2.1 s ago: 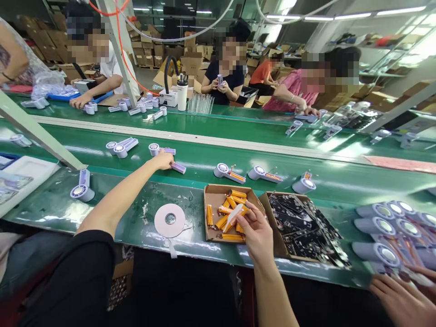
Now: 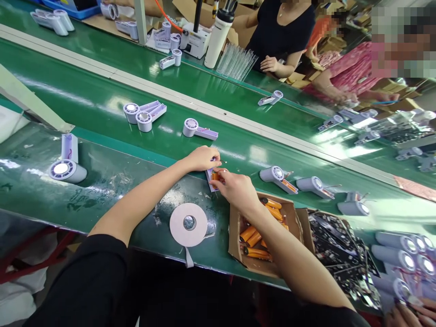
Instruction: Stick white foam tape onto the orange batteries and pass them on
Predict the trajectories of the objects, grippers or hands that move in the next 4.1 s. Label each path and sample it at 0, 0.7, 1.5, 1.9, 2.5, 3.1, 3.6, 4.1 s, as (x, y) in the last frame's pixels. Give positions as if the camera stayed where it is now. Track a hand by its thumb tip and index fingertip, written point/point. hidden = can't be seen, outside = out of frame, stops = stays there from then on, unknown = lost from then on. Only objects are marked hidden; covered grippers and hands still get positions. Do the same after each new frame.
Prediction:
white foam tape roll: (188, 224) (188, 224) (184, 211) (213, 246) (211, 242) (221, 251) (230, 252) (178, 217)
orange battery: (215, 176) (247, 180) (304, 186) stops
orange battery: hidden hidden hidden (310, 230) (310, 233) (281, 275) (312, 283) (357, 266)
lavender handheld fan housing: (212, 173) (219, 178) (289, 175) stops
left hand: (220, 164)/(216, 165) (224, 161)/(222, 162) (186, 238)/(190, 222) (209, 261)/(221, 263) (197, 257)/(215, 256) (207, 260)/(227, 261) (225, 273)/(246, 267) (180, 229)/(185, 207)
right hand: (213, 180)/(214, 173) (214, 179)/(218, 173) (245, 204)/(243, 199) outside (300, 233)/(301, 218) (269, 278)/(270, 274) (286, 280)/(276, 248) (343, 266)/(366, 248)

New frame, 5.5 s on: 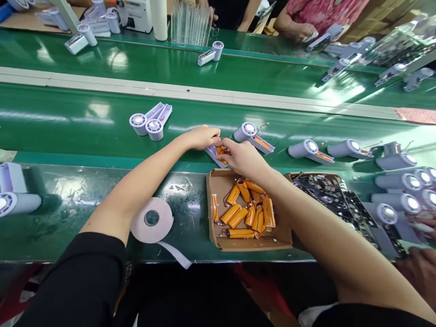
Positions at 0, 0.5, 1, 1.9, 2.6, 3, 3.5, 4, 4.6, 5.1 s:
white foam tape roll: (151, 220) (151, 220) (151, 219) (148, 228) (176, 229) (182, 235) (186, 238) (211, 251) (145, 226) (145, 226)
orange battery: (221, 153) (219, 151) (227, 143) (295, 159) stops
orange battery: (215, 208) (215, 208) (215, 208) (214, 209) (226, 229) (215, 234) (221, 230) (262, 246) (225, 274) (202, 302)
lavender handheld fan housing: (214, 151) (215, 150) (219, 143) (282, 149) stops
left hand: (218, 139)/(215, 143) (222, 138)/(220, 141) (156, 215)/(158, 200) (157, 253)/(156, 240) (159, 249)/(183, 242) (164, 252)/(191, 247) (167, 255)/(192, 246) (198, 263)/(224, 265) (179, 288)/(178, 255) (219, 319)/(224, 312)
right hand: (219, 155)/(216, 146) (215, 155)/(216, 150) (226, 145)/(224, 141) (217, 229)/(204, 222) (231, 251)/(219, 242) (223, 251)/(210, 239) (217, 253)/(212, 240) (271, 260)/(245, 227) (216, 291)/(215, 280) (197, 299)/(194, 287)

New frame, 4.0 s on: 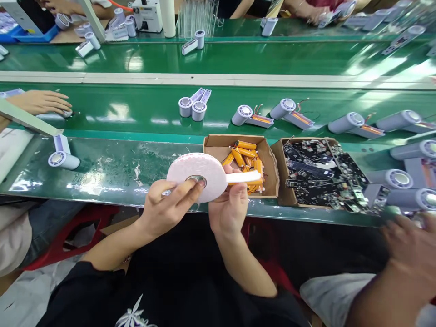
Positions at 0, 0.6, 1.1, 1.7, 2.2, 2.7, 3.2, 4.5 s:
white foam tape roll: (197, 178) (153, 177) stops
orange battery: (240, 181) (209, 201) (190, 213) (244, 200) (261, 174) (189, 113) (197, 126) (205, 127)
lavender handheld fan housing: (189, 104) (189, 104) (189, 104) (216, 93) (190, 118) (178, 125) (181, 125) (198, 126)
left hand: (188, 191)/(205, 184) (175, 210)/(175, 186) (196, 208)/(201, 210) (231, 112)/(223, 104) (187, 132)/(187, 131) (186, 129)/(186, 131) (191, 121)/(193, 124) (206, 120)/(208, 120)
right hand: (240, 179)/(226, 165) (201, 210)/(201, 204) (188, 218)/(186, 210) (226, 221)/(239, 194) (250, 193)/(268, 171) (190, 119)/(193, 110) (202, 130)/(201, 126) (206, 136)/(210, 135)

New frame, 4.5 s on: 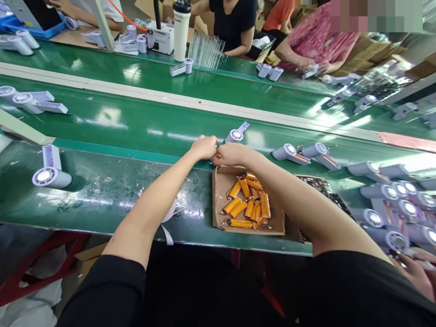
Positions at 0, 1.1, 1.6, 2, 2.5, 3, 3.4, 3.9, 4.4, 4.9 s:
white foam tape roll: (169, 211) (190, 205) (194, 218) (197, 220) (198, 221) (208, 224) (203, 222) (200, 222) (206, 225) (208, 228)
orange battery: (217, 156) (263, 156) stops
orange battery: hidden hidden hidden hidden hidden hidden (239, 181) (263, 195) (257, 208) (235, 224)
lavender handheld fan housing: (213, 156) (256, 164) stops
left hand: (214, 146)/(215, 146) (177, 219)/(190, 217) (184, 233)/(196, 228) (186, 234)/(199, 228) (190, 237)/(200, 227) (200, 239)/(210, 229) (195, 239)/(203, 228) (194, 238)/(200, 228) (195, 236)/(207, 230) (195, 236)/(209, 232)
right hand: (213, 163)/(216, 160) (195, 281)/(199, 282) (241, 184)/(245, 185) (241, 186)/(239, 177) (237, 195)/(234, 184) (231, 193)/(227, 184) (241, 179)/(247, 185) (270, 186)/(263, 188) (272, 213)/(256, 201) (252, 237)/(237, 219)

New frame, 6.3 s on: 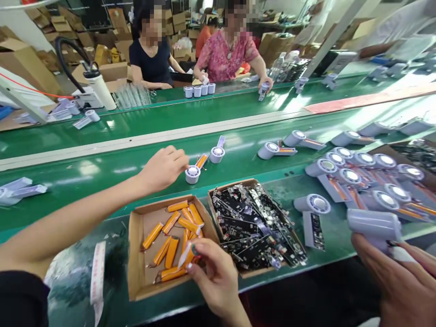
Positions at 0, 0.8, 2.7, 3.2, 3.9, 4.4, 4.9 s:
orange battery: (191, 255) (194, 248) (187, 256) (124, 198) (139, 185) (135, 193) (135, 193)
lavender handheld fan housing: (218, 151) (224, 151) (125, 187) (132, 184) (140, 186) (125, 190) (125, 190)
left hand: (187, 166)/(184, 169) (226, 141)/(225, 143) (108, 193)/(123, 189) (122, 187)/(125, 189) (133, 173)/(138, 174) (90, 215)/(98, 216) outside
right hand: (190, 266)/(196, 248) (185, 277)/(200, 240) (209, 260)/(207, 242) (118, 201)/(122, 187) (137, 190)/(139, 188) (122, 241)/(118, 232) (126, 288)/(116, 272)

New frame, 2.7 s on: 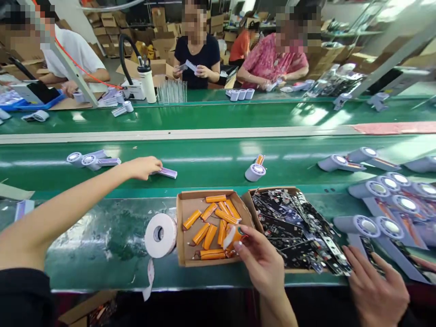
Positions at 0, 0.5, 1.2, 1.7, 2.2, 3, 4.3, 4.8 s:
orange battery: (234, 238) (162, 179) (167, 172) (188, 208) stops
lavender handheld fan housing: (161, 171) (158, 170) (166, 174) (181, 201) stops
left hand: (150, 173)/(161, 173) (163, 170)/(164, 173) (173, 159)/(176, 162) (149, 187)/(151, 190) (118, 271)/(120, 285) (136, 298)/(136, 298) (129, 295)/(137, 299) (151, 248)/(162, 236)
right hand: (257, 245)/(257, 230) (174, 180)/(176, 168) (175, 176)/(175, 174) (177, 214)/(171, 206) (178, 252)/(171, 238) (179, 252)/(172, 239) (178, 251)/(172, 238) (178, 248)/(174, 235)

